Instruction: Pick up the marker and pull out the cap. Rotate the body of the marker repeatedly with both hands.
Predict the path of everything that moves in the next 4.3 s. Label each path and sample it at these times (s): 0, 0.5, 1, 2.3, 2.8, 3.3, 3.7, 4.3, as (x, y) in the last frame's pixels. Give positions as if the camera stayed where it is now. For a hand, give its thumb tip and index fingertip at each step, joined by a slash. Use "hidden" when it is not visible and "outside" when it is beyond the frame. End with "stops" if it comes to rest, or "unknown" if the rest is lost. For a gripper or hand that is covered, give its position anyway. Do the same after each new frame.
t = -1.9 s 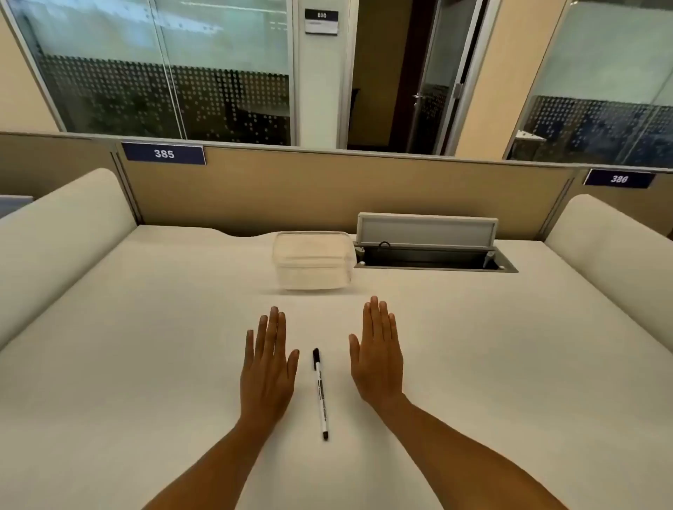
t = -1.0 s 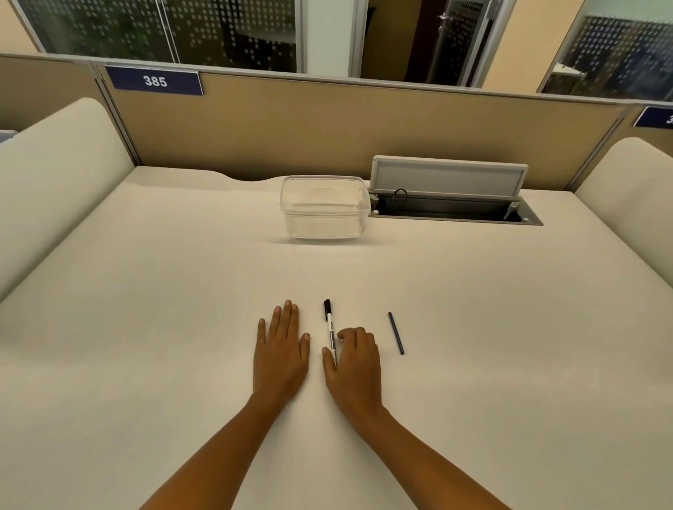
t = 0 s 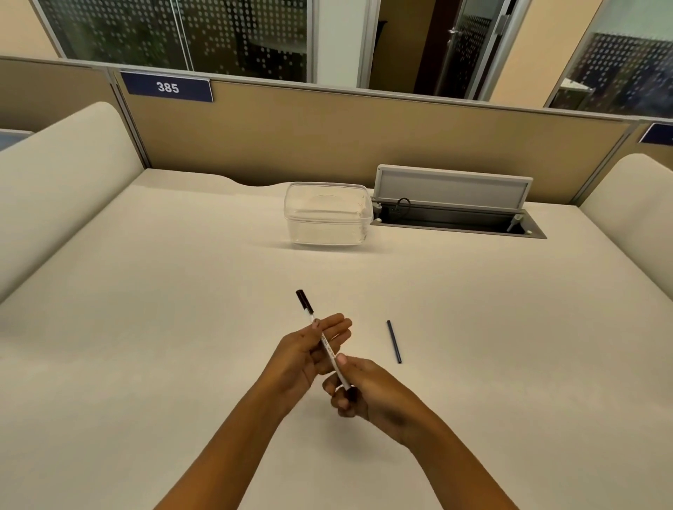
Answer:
white marker with black cap: (325, 342) (320, 328) (313, 321) (322, 305) (313, 290) (324, 289) (321, 273) (314, 286)
small black end cap: (352, 394) (337, 394) hidden hidden hidden hidden hidden hidden
left hand: (319, 321)/(342, 319) (322, 307)/(322, 317) (306, 310)/(319, 312) (322, 318)/(319, 312) (321, 295)/(331, 302) (323, 307)/(329, 303) (328, 290)/(342, 288) (311, 295)/(318, 283)
right hand: (335, 354)/(316, 373) (324, 369)/(307, 395) (333, 363)/(327, 381) (327, 341)/(332, 363) (328, 340)/(323, 350) (333, 337)/(341, 358) (337, 329)/(331, 345) (348, 346)/(339, 355)

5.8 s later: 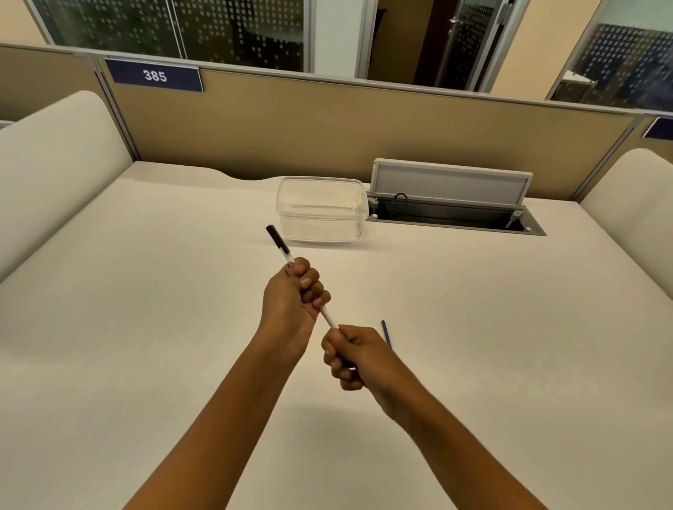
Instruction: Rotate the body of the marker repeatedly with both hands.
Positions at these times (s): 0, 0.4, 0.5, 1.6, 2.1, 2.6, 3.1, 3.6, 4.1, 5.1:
left hand: (301, 285)/(301, 276) (298, 288)/(295, 278) (299, 289)/(297, 280) (302, 293)/(299, 284) (303, 294)/(301, 285) (306, 297)/(304, 288) (304, 299)/(303, 289) (302, 298)/(302, 289) stops
right hand: (330, 331)/(326, 356) (332, 323)/(318, 348) (331, 327)/(322, 348) (332, 334)/(341, 339) (331, 335)/(340, 337) (332, 339)/(334, 346) (338, 337)/(334, 346) (341, 336)/(333, 348) (340, 335)/(330, 348) (332, 340)/(329, 355)

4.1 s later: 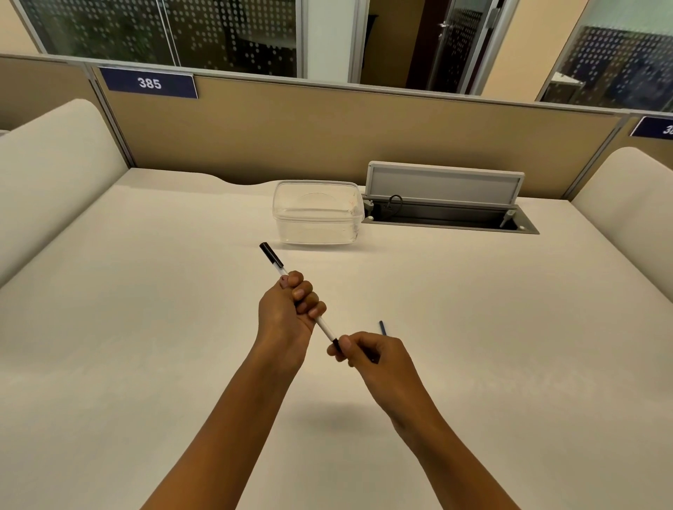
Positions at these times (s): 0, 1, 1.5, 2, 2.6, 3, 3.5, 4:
white marker with black cap: (301, 295) (302, 295) (301, 297) (305, 300) (304, 304) (308, 303) (314, 301) (306, 303)
left hand: (296, 295)/(296, 287) (299, 296)/(297, 288) (297, 297)/(300, 291) (302, 303)/(304, 295) (301, 309)/(302, 297) (304, 307)/(306, 297) (305, 304)/(310, 295) (300, 302)/(305, 297)
right hand: (338, 335)/(328, 348) (331, 341)/(328, 355) (329, 343)/(327, 347) (330, 343)/(325, 353) (329, 346)/(321, 360) (326, 347)/(334, 356) (318, 358)/(337, 359) (321, 358)/(333, 360)

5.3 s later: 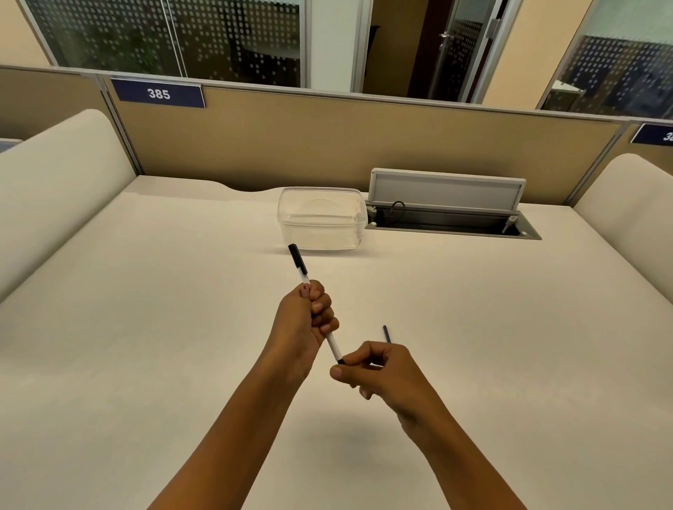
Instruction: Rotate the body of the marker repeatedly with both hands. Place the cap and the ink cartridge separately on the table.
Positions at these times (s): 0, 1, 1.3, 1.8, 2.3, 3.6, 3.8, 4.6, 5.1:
white marker with black cap: (317, 305) (311, 307) (311, 307) (316, 311) (317, 307) (334, 298) (333, 298) (323, 300) (326, 293)
left hand: (311, 299)/(315, 300) (307, 305)/(310, 302) (306, 301)/(310, 301) (312, 309)/(313, 304) (313, 307)/(314, 301) (331, 297)/(333, 291) (329, 295)/(332, 291) (320, 301)/(320, 291) (330, 298)/(319, 285)
right hand: (329, 371)/(338, 368) (323, 369)/(332, 376) (331, 353)/(318, 363) (327, 369)/(347, 375) (335, 360)/(324, 369) (356, 350)/(357, 356) (352, 346)/(350, 349) (345, 353)/(345, 353) (329, 338)/(334, 353)

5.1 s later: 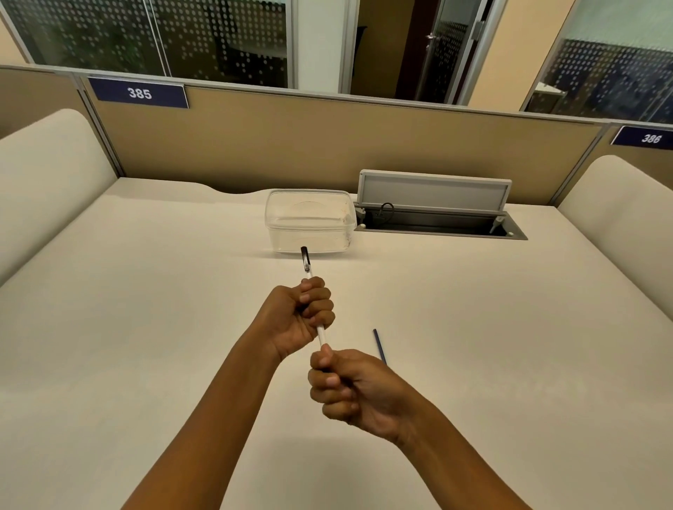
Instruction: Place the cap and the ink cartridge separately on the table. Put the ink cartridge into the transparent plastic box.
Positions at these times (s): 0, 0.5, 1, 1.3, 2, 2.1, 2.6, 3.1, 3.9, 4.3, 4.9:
white marker with black cap: (314, 300) (235, 261) (264, 310) (273, 324) (276, 339) (276, 339) (294, 342) (284, 338) (254, 338) (229, 327) (257, 325)
small black end cap: hidden (335, 372) (349, 351) (350, 349) (344, 371) (344, 369) (343, 369) hidden hidden hidden (343, 370)
blue ink cartridge: hidden hidden hidden hidden hidden hidden hidden hidden (298, 375) (323, 350) (327, 197)
left hand: (318, 304)/(307, 291) (241, 271)/(239, 261) (264, 312)/(258, 304) (274, 328)/(266, 319) (273, 340)/(271, 333) (273, 337)/(272, 332) (286, 349)/(295, 359) (279, 342)/(287, 350) (257, 342)/(253, 340) (239, 328)/(229, 328) (258, 320)/(249, 319)
right hand: (318, 347)/(323, 363) (342, 378)/(338, 374) (357, 353)/(354, 346) (351, 356)/(349, 342) (341, 372)/(343, 363) (340, 368)/(341, 360) (342, 369)/(338, 360) (339, 370)/(333, 360) (301, 380)/(301, 378) (331, 358)/(328, 354) (329, 206)/(331, 206)

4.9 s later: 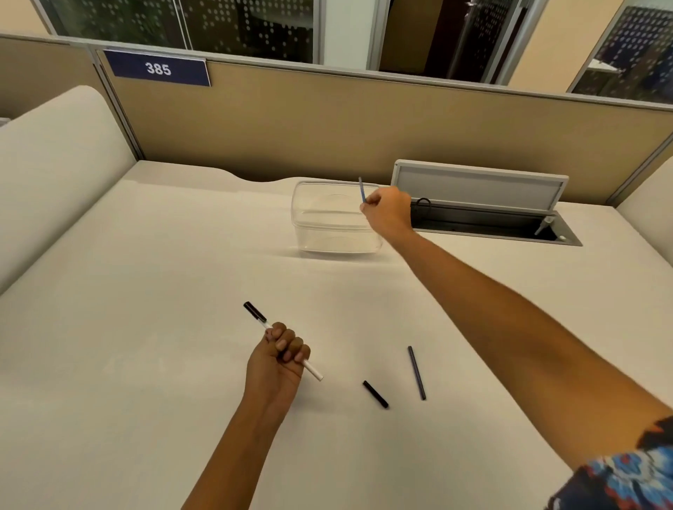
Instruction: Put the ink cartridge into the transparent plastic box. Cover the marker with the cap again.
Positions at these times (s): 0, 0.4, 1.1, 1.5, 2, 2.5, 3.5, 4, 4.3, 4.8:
white marker with black cap: (284, 342) (285, 330) (297, 331) (299, 343) (308, 363) (298, 373) (302, 382) (317, 385) (319, 393) (299, 395)
blue ink cartridge: (363, 193) (359, 210) (375, 226) stops
blue ink cartridge: (417, 373) (417, 373) (417, 373) (420, 376) (424, 376) (403, 434) (395, 453) (388, 450) (383, 448) hidden
left hand: (284, 334)/(276, 337) (289, 328)/(278, 325) (300, 332)/(288, 328) (308, 350)/(290, 340) (316, 373)/(299, 358) (307, 387)/(288, 368) (311, 392)/(295, 382) (325, 392)/(306, 384) (327, 404)/(307, 388) (311, 410)/(286, 394)
right hand: (364, 204)/(366, 204) (360, 208)/(363, 212) (396, 217)/(395, 222) (417, 345)/(423, 346) (430, 375)/(430, 375) (411, 436)/(409, 431) (400, 458)/(397, 449) (392, 444)/(380, 430) (382, 435)/(382, 436) (399, 398)/(396, 404)

